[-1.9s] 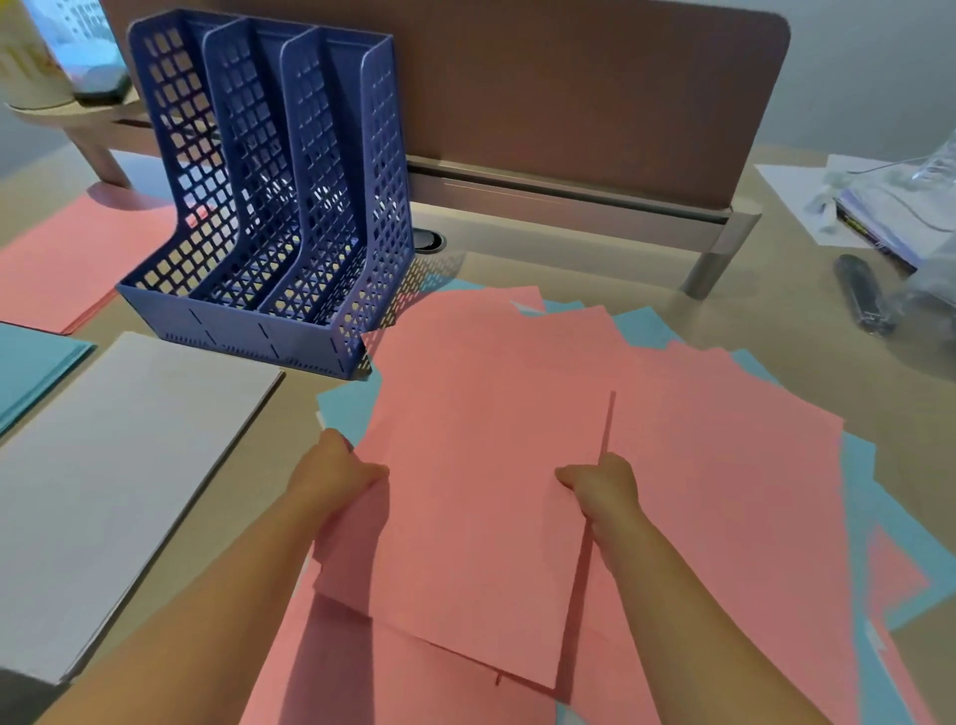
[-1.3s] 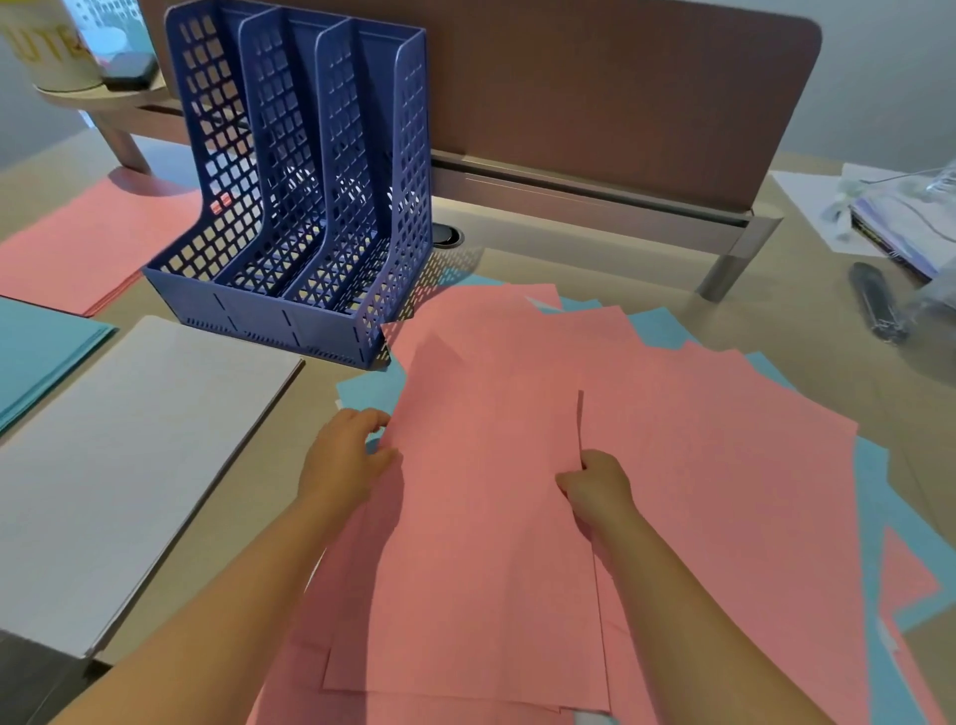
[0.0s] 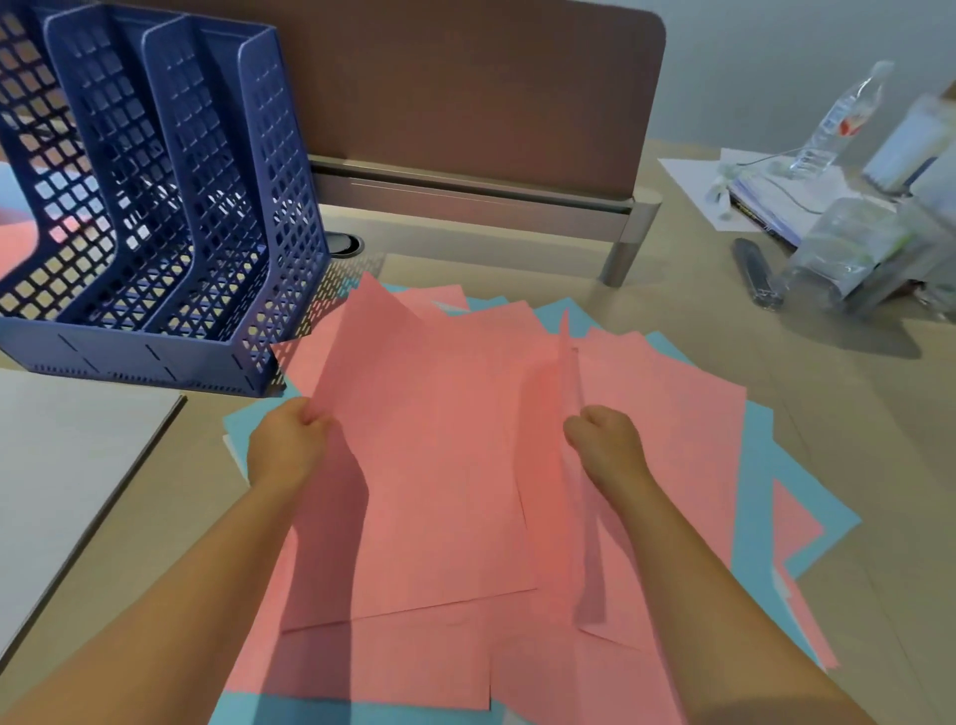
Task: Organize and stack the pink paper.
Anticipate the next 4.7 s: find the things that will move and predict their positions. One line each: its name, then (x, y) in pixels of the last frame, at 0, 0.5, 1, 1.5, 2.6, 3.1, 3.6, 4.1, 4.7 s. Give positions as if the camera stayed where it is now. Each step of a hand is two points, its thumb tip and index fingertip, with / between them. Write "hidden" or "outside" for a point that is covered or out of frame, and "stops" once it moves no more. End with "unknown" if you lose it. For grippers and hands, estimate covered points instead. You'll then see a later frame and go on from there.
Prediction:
stack of pink paper sheets: (441, 471) (483, 484) (492, 483) (494, 525) (456, 544) (441, 533) (443, 489) (496, 461) (511, 475)
left hand: (321, 418)/(324, 434) (378, 413)/(348, 401) (433, 422)/(416, 408) (410, 473)/(397, 468) (379, 480)/(383, 482) (373, 491)/(367, 495) (324, 430)/(326, 434) (430, 417)/(409, 417) (431, 419)/(422, 425)
right hand: (561, 417)/(585, 433) (611, 454)/(663, 435) (588, 448)/(598, 435) (668, 495)/(694, 481) (584, 442)/(595, 429) (546, 438)/(556, 441) (605, 440)/(596, 441) (580, 451)/(570, 425) (676, 472)/(718, 463)

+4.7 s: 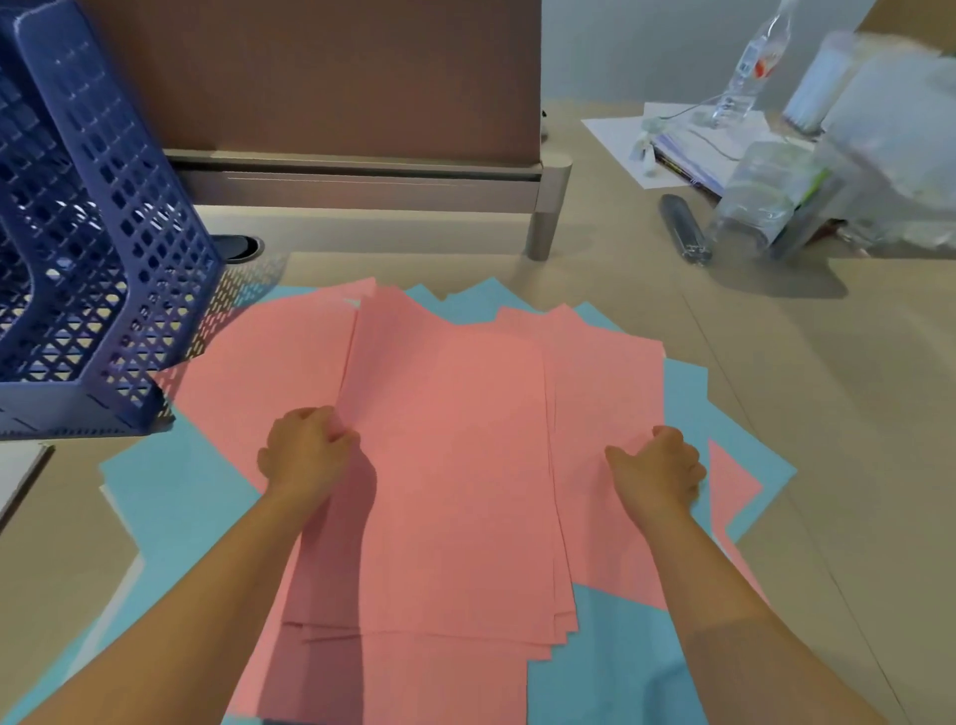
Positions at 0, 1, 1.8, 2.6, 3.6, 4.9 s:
stack of pink paper sheets: (441, 478) (362, 476) (344, 479) (352, 469) (349, 447) (406, 445)
left hand: (346, 431)/(339, 438) (212, 462)/(216, 468) (228, 470)/(230, 460) (213, 447)/(214, 434) (239, 402)/(224, 395) (262, 413)/(246, 419)
right hand: (612, 449)/(655, 433) (495, 398)/(474, 398) (449, 406)/(456, 414) (520, 403)/(510, 403) (426, 377)/(435, 387) (487, 400)/(487, 378)

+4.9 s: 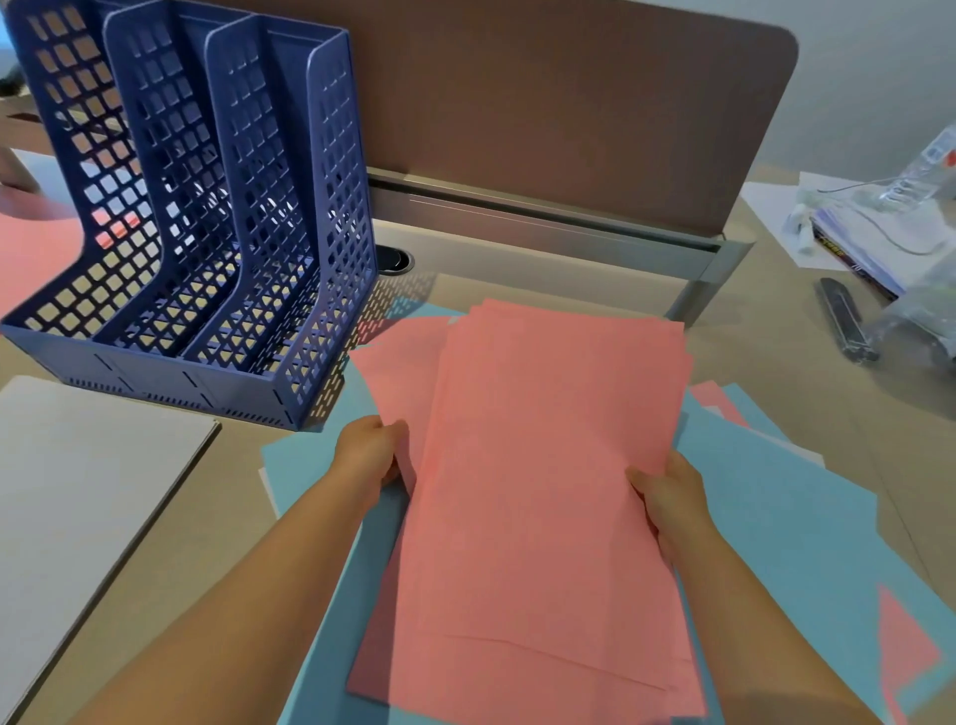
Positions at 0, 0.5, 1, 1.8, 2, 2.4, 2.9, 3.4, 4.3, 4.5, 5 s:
stack of pink paper sheets: (538, 501) (495, 516) (492, 442) (560, 350) (574, 328) (569, 293) (566, 324) (558, 322) (567, 272) (562, 307) (561, 306)
left hand: (403, 433)/(396, 440) (412, 435)/(405, 442) (381, 397)/(394, 357) (442, 326)/(418, 258) (477, 304)/(464, 238) (464, 251)/(469, 212) (411, 55)/(453, 123) (464, 176)/(446, 144) (490, 345)/(473, 299) (479, 363)/(463, 321) (452, 369)/(454, 345)
right hand: (625, 472)/(624, 447) (580, 480)/(574, 463) (599, 451)/(594, 427) (670, 378)/(689, 318) (656, 343)/(670, 290) (672, 286)/(672, 261) (641, 334)/(671, 291) (638, 305)/(657, 271) (597, 361)/(619, 339) (592, 392)/(614, 374) (616, 397)/(610, 375)

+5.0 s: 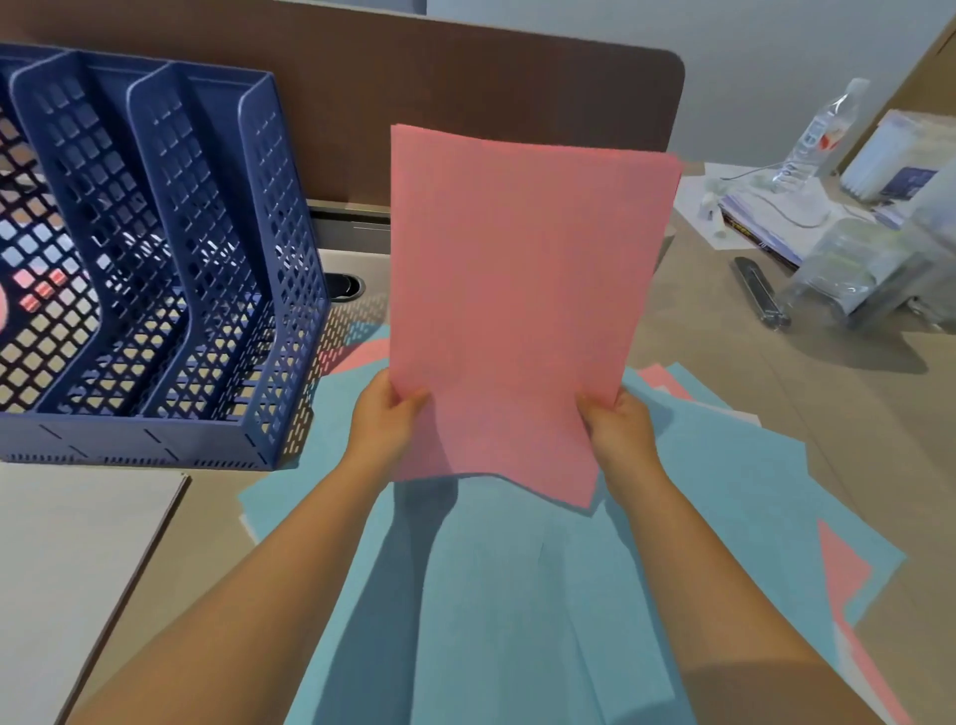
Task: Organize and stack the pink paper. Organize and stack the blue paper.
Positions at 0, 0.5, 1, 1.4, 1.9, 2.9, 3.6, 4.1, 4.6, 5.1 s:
stack of pink paper sheets: (515, 314) (285, 384) outside outside outside outside stops
stack of blue paper sheets: (515, 568) (515, 568) (515, 568) (515, 568) (515, 568) (515, 568) (515, 568) (515, 568) (515, 568) (526, 541)
left hand: (421, 386)/(419, 363) (100, 508)/(106, 470) outside outside outside outside outside/(29, 454) (373, 596)/(386, 531) (470, 506)/(456, 430) (514, 507)/(486, 443)
right hand: (576, 391)/(568, 372) (400, 434)/(374, 419) outside outside outside outside (169, 655)/(286, 599) (543, 684)/(592, 642) (603, 534)/(648, 500) (584, 497)/(619, 471)

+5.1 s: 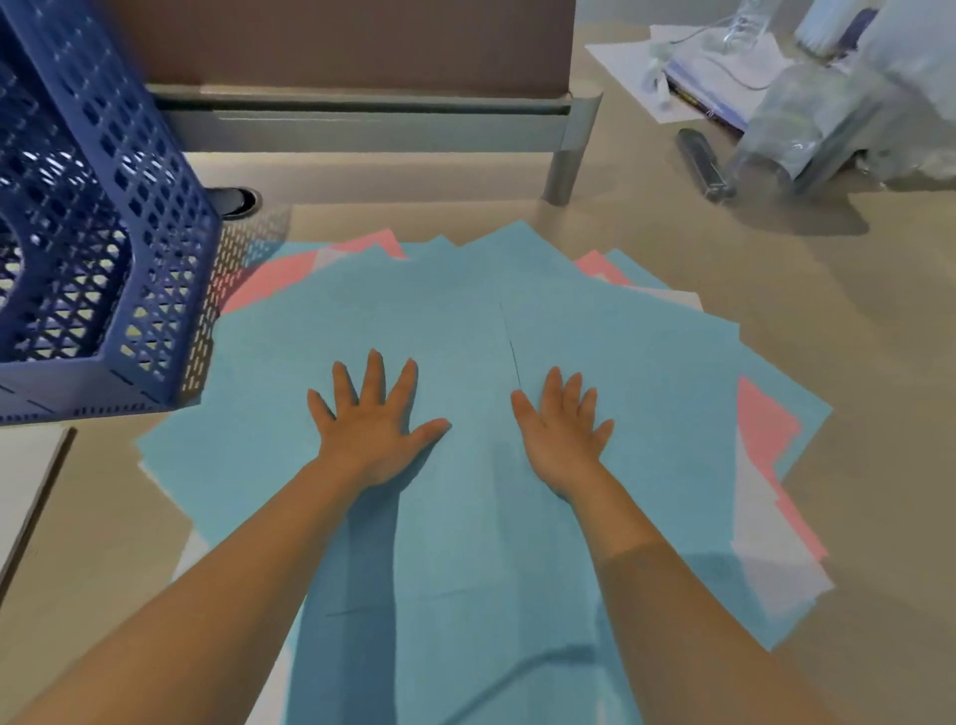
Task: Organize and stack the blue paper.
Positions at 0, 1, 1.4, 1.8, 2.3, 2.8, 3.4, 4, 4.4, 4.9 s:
stack of blue paper sheets: (471, 448) (442, 485) (490, 471) (478, 481) (470, 470) (448, 473) (447, 461) (435, 456) (436, 457) (435, 469)
left hand: (443, 414)/(411, 354) (358, 456)/(337, 446) (395, 432)/(380, 425) (388, 445)/(393, 450) (353, 428)/(345, 449) (333, 435)/(275, 396) (310, 403)/(287, 425) (305, 426)/(287, 453) (309, 410)/(255, 391) (341, 408)/(280, 380)
right hand: (515, 395)/(554, 366) (536, 409)/(556, 395) (580, 414)/(618, 397) (572, 426)/(583, 396) (568, 425)/(566, 429) (562, 419)/(591, 385) (542, 413)/(534, 407) (533, 399)/(521, 390) (548, 385)/(586, 348) (503, 400)/(529, 352)

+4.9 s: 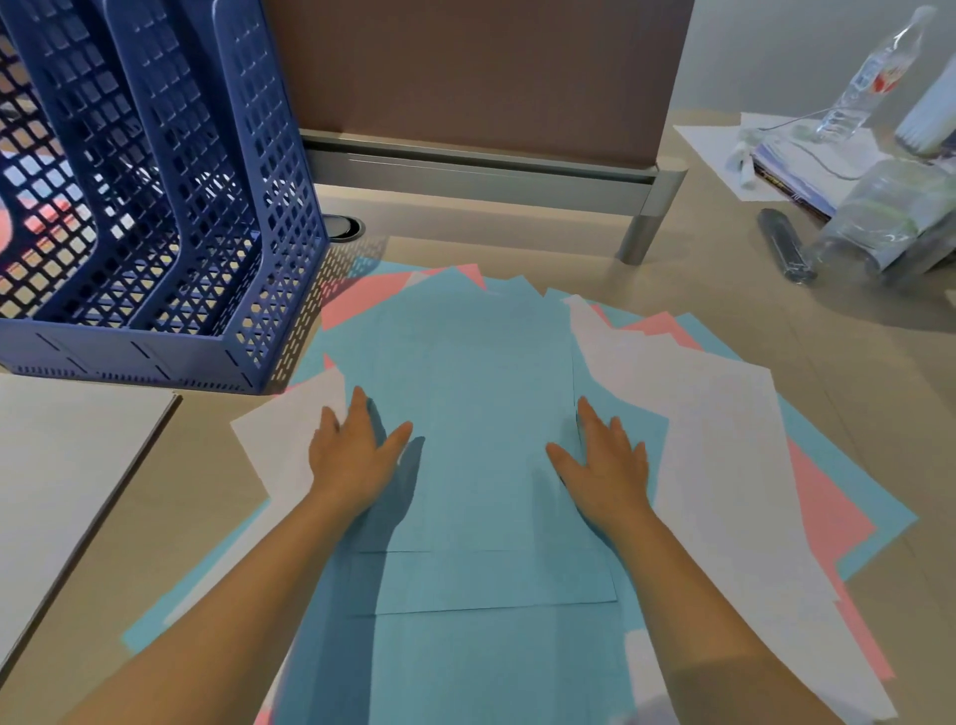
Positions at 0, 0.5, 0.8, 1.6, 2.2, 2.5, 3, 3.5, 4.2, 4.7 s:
stack of blue paper sheets: (478, 493) (463, 497) (460, 497) (450, 475) (455, 489) (463, 513) (451, 492) (457, 465) (494, 432) (511, 107)
left hand: (402, 418)/(353, 384) (382, 445)/(356, 445) (364, 452)/(346, 457) (317, 437)/(318, 425) (341, 417)/(344, 412) (362, 437)/(355, 442) (327, 421)/(331, 412) (373, 404)/(348, 393) (382, 415)/(388, 391) (363, 214)/(383, 151)
right hand: (554, 438)/(585, 397) (559, 463)/(570, 460) (544, 436)/(556, 444) (542, 396)/(577, 373) (607, 512)/(615, 519) (625, 479)/(661, 480) (612, 426)/(607, 422) (523, 404)/(536, 402) (578, 407)/(571, 375) (618, 209)/(634, 168)

